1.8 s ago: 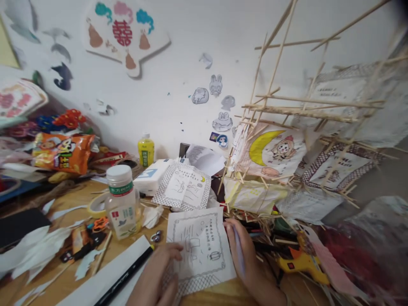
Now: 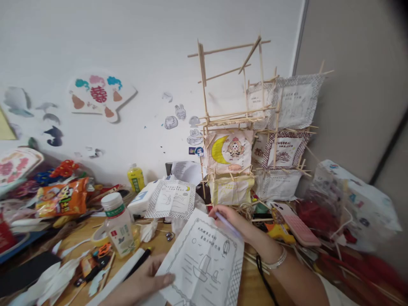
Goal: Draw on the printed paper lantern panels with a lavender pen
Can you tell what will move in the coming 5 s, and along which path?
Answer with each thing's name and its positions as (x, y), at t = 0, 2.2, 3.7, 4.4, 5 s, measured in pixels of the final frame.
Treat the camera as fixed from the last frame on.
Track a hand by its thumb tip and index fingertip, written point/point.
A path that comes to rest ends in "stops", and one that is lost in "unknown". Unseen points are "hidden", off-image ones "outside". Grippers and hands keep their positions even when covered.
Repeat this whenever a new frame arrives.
lavender pen: (228, 224) (236, 245) (240, 254) (239, 251) (240, 248)
paper panel printed with a sailboat: (204, 264) (194, 303) stops
left hand: (172, 276)/(182, 268) outside outside/(230, 298) stops
right hand: (214, 224)/(210, 219) (216, 245)/(219, 246) (220, 260)/(231, 269) (223, 260)/(232, 269) (224, 254)/(233, 266)

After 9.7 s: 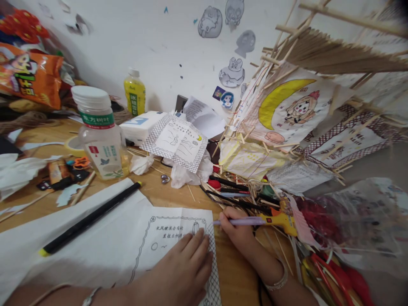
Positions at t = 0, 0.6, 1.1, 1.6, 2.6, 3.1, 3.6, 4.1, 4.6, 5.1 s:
lavender pen: (240, 222) (241, 220) (238, 222) (239, 220) (239, 223) (240, 222) (242, 218) (242, 217) (234, 221) (235, 212)
left hand: (213, 285)/(212, 257) (212, 296)/(213, 261) (212, 296)/(213, 261) (211, 297)/(212, 262) (211, 295)/(212, 262) (211, 297)/(211, 262) (212, 295)/(213, 262) (210, 297)/(210, 262) outside/(216, 262) outside/(213, 255)
right hand: (220, 213)/(224, 229) (220, 215)/(223, 231) (218, 217)/(222, 232) (219, 218)/(226, 232) (217, 218)/(222, 232) (219, 215)/(224, 230) (223, 210)/(227, 225) (222, 211)/(224, 227) (216, 214)/(214, 209) (220, 211)/(215, 218)

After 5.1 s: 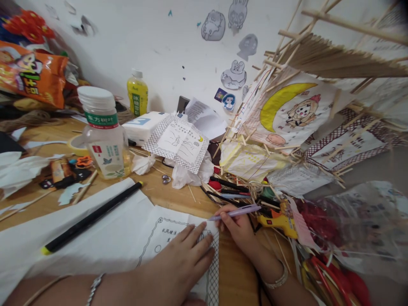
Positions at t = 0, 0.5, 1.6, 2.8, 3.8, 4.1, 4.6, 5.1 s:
paper panel printed with a sailboat: (177, 258) (177, 260) (177, 260) (177, 260) (177, 260) (177, 260) (177, 260) (174, 267)
left hand: outside/(213, 257) outside/(214, 257) outside/(215, 255) outside/(215, 256) outside/(215, 251) outside/(214, 248) outside/(213, 250) (212, 300)/(213, 257)
right hand: (220, 212)/(216, 219) (217, 215)/(212, 219) (217, 213)/(216, 226) (218, 213)/(218, 228) (220, 217)/(220, 230) (221, 217)/(222, 231) (220, 220)/(224, 233) (219, 213)/(217, 212)

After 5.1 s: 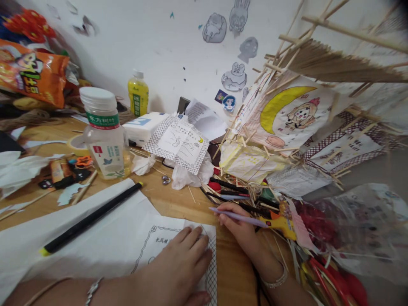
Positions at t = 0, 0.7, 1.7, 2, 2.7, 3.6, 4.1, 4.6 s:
left hand: (211, 302)/(213, 258) outside/(215, 257) outside/(213, 258) (195, 305)/(213, 258) outside/(214, 258) outside/(215, 257) (195, 303)/(215, 258) (195, 304)/(215, 257)
right hand: (219, 214)/(217, 213) (213, 218)/(216, 231) (213, 219)/(218, 232) (214, 219)/(218, 232) (217, 220)/(220, 233) (217, 223)/(222, 235) (218, 217)/(220, 229) (214, 217)/(216, 228)

